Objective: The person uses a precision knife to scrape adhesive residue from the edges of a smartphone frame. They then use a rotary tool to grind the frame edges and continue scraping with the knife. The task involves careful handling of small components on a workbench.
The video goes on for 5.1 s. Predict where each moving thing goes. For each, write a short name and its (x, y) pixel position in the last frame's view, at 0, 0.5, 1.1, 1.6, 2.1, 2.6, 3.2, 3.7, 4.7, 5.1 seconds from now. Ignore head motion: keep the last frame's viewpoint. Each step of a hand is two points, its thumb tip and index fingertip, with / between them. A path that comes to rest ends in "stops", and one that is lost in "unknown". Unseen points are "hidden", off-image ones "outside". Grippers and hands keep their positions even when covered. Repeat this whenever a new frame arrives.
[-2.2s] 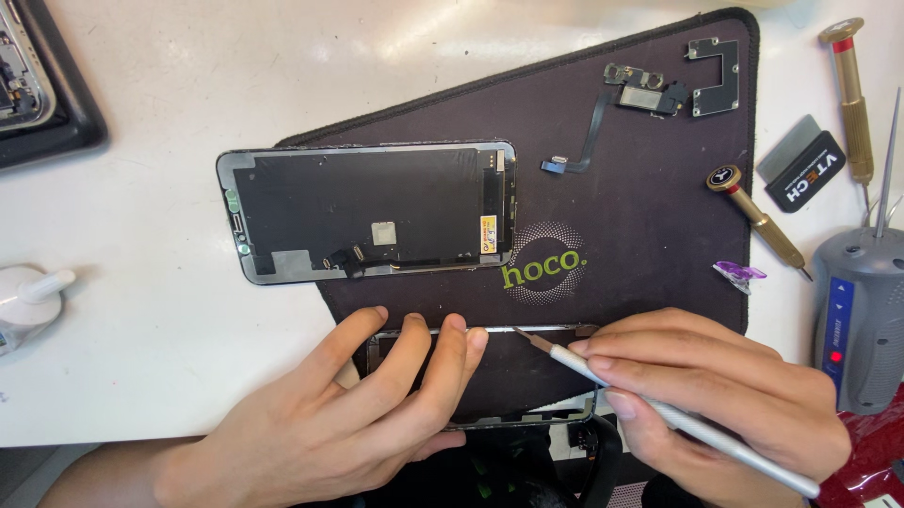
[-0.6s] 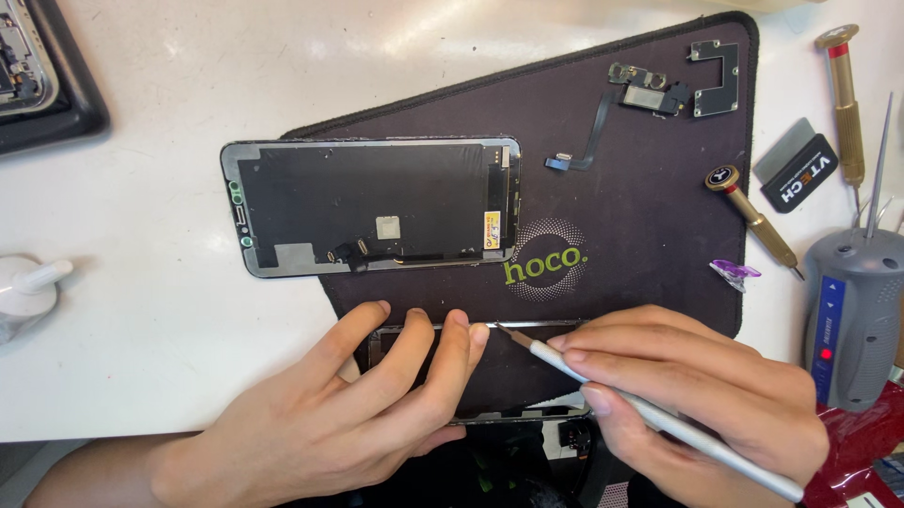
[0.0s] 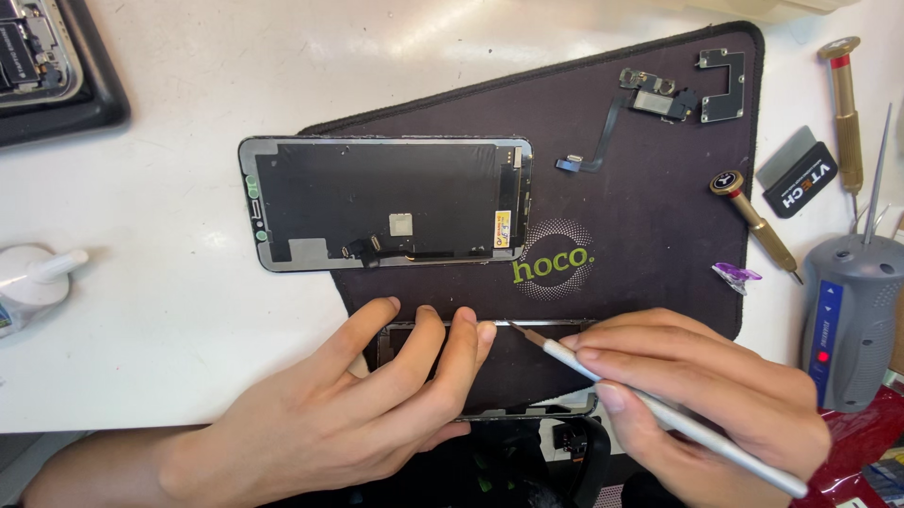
silver precision knife: (657, 408) (655, 405) (618, 404) (626, 399) (609, 400) (617, 397) (624, 400) (587, 393) (576, 389) (587, 390)
thin smartphone bezel frame: (487, 370) (483, 370) (480, 365) (475, 366) (472, 362) (470, 363) (469, 363) (466, 364) (454, 360) (451, 362)
left hand: (470, 437)/(482, 333) (464, 428)/(472, 330) (448, 430)/(450, 329) (448, 433)/(445, 330) (443, 426)/(425, 323) (437, 428)/(425, 324) (439, 428)/(423, 325) (438, 428)/(421, 324) (429, 418)/(403, 321) (429, 420)/(403, 324)
right hand: (594, 380)/(584, 346) (586, 375)/(579, 346) (566, 376)/(559, 348) (565, 369)/(560, 344) (555, 372)/(548, 345) (555, 367)/(548, 339) (556, 369)/(546, 340) (537, 371)/(532, 339) (531, 370)/(525, 337) (524, 367)/(515, 337)

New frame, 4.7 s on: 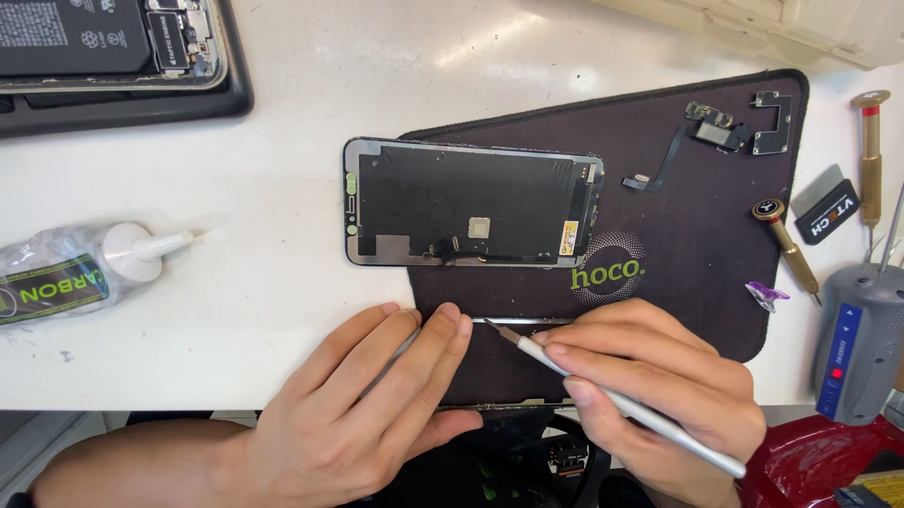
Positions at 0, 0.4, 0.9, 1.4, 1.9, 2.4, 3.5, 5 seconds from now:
silver precision knife: (614, 395) (629, 395) (608, 402) (613, 424) (616, 418) (588, 407) (653, 405) (650, 392)
right hand: (570, 376)/(566, 345) (566, 372)/(561, 344) (561, 375)/(556, 344) (553, 385)/(558, 356) (548, 382)/(550, 352) (540, 377)/(541, 344) (605, 370)/(604, 342) (602, 371)/(601, 343)

